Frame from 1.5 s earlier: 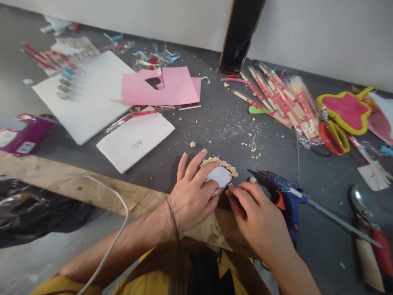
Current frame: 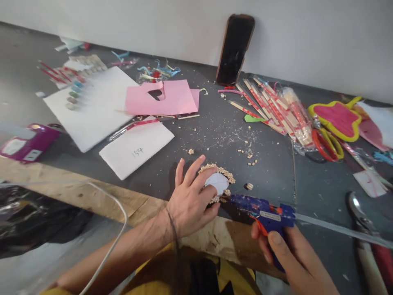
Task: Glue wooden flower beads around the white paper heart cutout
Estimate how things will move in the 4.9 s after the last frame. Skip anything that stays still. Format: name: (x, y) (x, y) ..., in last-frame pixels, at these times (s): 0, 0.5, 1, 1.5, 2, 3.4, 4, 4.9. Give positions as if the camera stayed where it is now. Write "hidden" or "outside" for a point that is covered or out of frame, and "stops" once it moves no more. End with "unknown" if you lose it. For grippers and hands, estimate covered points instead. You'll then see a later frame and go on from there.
blue hot glue gun: (270, 216) (268, 212) (268, 213) (268, 213) (302, 197) (287, 188) stops

